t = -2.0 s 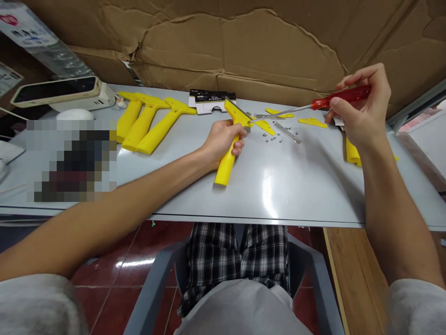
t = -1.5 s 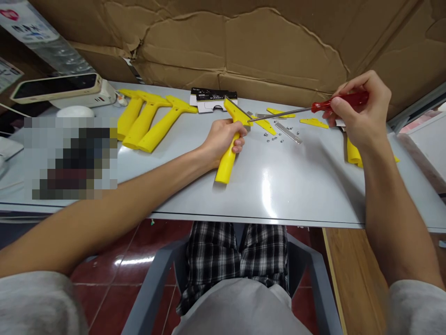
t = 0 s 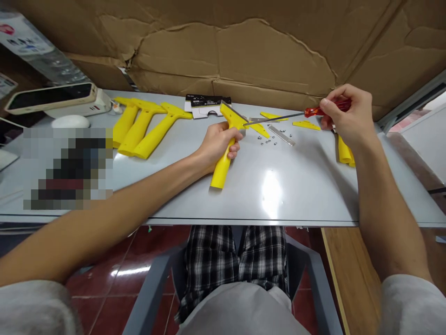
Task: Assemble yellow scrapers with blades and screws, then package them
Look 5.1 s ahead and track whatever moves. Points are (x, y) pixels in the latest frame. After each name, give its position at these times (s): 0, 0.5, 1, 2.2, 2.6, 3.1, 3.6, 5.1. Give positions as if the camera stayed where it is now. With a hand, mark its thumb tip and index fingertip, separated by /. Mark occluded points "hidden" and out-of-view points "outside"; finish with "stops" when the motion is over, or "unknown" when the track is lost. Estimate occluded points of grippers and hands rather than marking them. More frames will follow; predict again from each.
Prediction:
yellow scraper: (229, 144) (226, 139) (228, 140) (238, 140) (255, 155) (263, 144) (267, 161) (236, 157)
red-handled screwdriver: (308, 113) (306, 113) (295, 125) (292, 129) stops
left hand: (244, 138)/(236, 129) (238, 130)/(229, 126) (243, 134)/(237, 130) (258, 131)/(242, 125) (267, 133)/(259, 147) (228, 125)/(232, 124) (248, 142)/(251, 147) (256, 137)/(254, 140)
right hand: (314, 101)/(327, 105) (305, 107)/(316, 113) (293, 133)/(299, 127) (286, 127)/(289, 127) (272, 134)/(276, 144) (281, 124)/(284, 133) (277, 128)/(278, 139) (266, 137)/(266, 136)

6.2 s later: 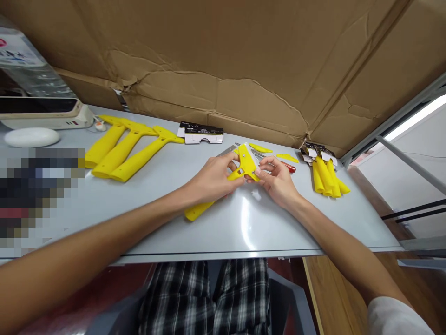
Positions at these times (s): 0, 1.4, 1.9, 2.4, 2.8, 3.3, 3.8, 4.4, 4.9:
yellow scraper: (230, 181) (218, 146) (231, 157) (233, 183) (232, 183) (234, 192) (233, 192) (233, 191) (230, 181)
left hand: (248, 179)/(246, 168) (221, 151)/(218, 140) (231, 160)/(240, 157) (253, 166)/(247, 165) (257, 179)/(245, 167) (259, 190)/(250, 178) (257, 192)/(249, 178) (257, 189)/(250, 177) (249, 172)/(242, 164)
right hand: (254, 171)/(262, 165) (248, 176)/(244, 179) (263, 162)/(260, 166) (259, 164)/(258, 166) (255, 167)/(256, 169) (254, 168)/(254, 170) (251, 171)/(253, 173) (251, 169)/(258, 165) (277, 166)/(275, 162)

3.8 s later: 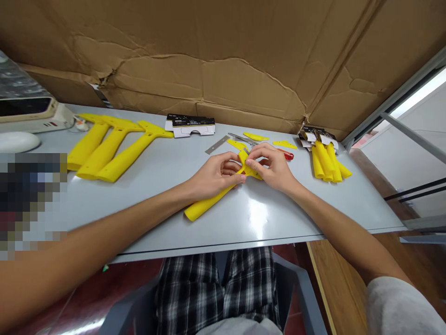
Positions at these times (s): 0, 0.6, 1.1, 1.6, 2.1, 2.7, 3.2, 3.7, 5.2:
yellow scraper: (227, 184) (227, 183) (223, 173) (222, 172) (222, 171) (220, 169) stops
red-handled screwdriver: (282, 154) (282, 154) (269, 150) (284, 123) (288, 133) (287, 134) (287, 135) (287, 134) (285, 132)
left hand: (252, 182)/(243, 169) (252, 180)/(244, 168) (243, 163)/(235, 154) (243, 160)/(236, 151) (242, 159)/(230, 150) (236, 156)/(226, 148) (232, 157)/(224, 150) stops
right hand: (245, 161)/(247, 163) (245, 159)/(252, 154) (274, 154)/(273, 149) (296, 120)/(302, 121) (301, 124)/(307, 118) (300, 124)/(307, 120) (296, 128)/(306, 121) (296, 128)/(311, 118) (299, 124)/(314, 115)

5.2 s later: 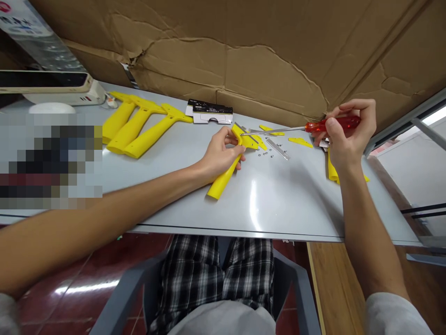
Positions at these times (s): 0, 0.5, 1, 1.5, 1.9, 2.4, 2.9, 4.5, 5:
right hand: (324, 121)/(341, 112) (336, 112)/(351, 116) (334, 111)/(348, 118) (338, 120)/(355, 118) (333, 121)/(351, 113) (328, 121)/(344, 113) (328, 118)/(343, 116) (325, 128)/(344, 111) (322, 126)/(346, 111)

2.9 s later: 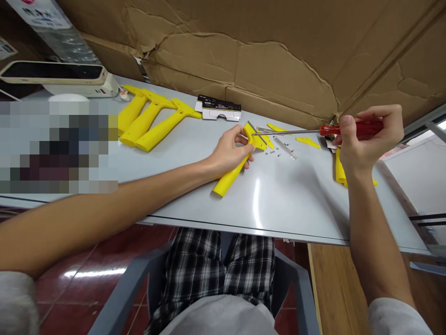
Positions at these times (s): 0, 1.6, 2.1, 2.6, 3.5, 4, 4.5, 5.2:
right hand: (341, 118)/(357, 117) (338, 128)/(359, 112) (335, 126)/(360, 112) (333, 127)/(359, 112) (349, 113)/(358, 116) (356, 112)/(364, 120) (351, 126)/(363, 115) (343, 124)/(360, 110)

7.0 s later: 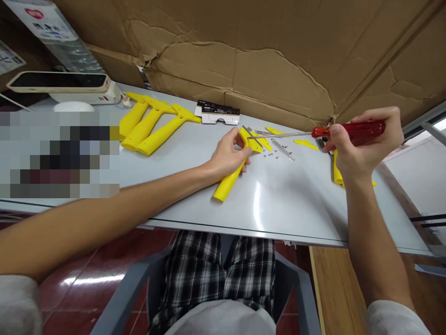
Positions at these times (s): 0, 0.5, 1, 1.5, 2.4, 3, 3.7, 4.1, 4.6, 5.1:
right hand: (328, 128)/(349, 125) (329, 132)/(345, 114) (344, 128)/(347, 115) (336, 128)/(348, 121) (337, 128)/(352, 114) (369, 112)/(350, 116) (349, 129)/(349, 117) (338, 127)/(354, 111) (338, 122)/(349, 122) (330, 130)/(354, 114)

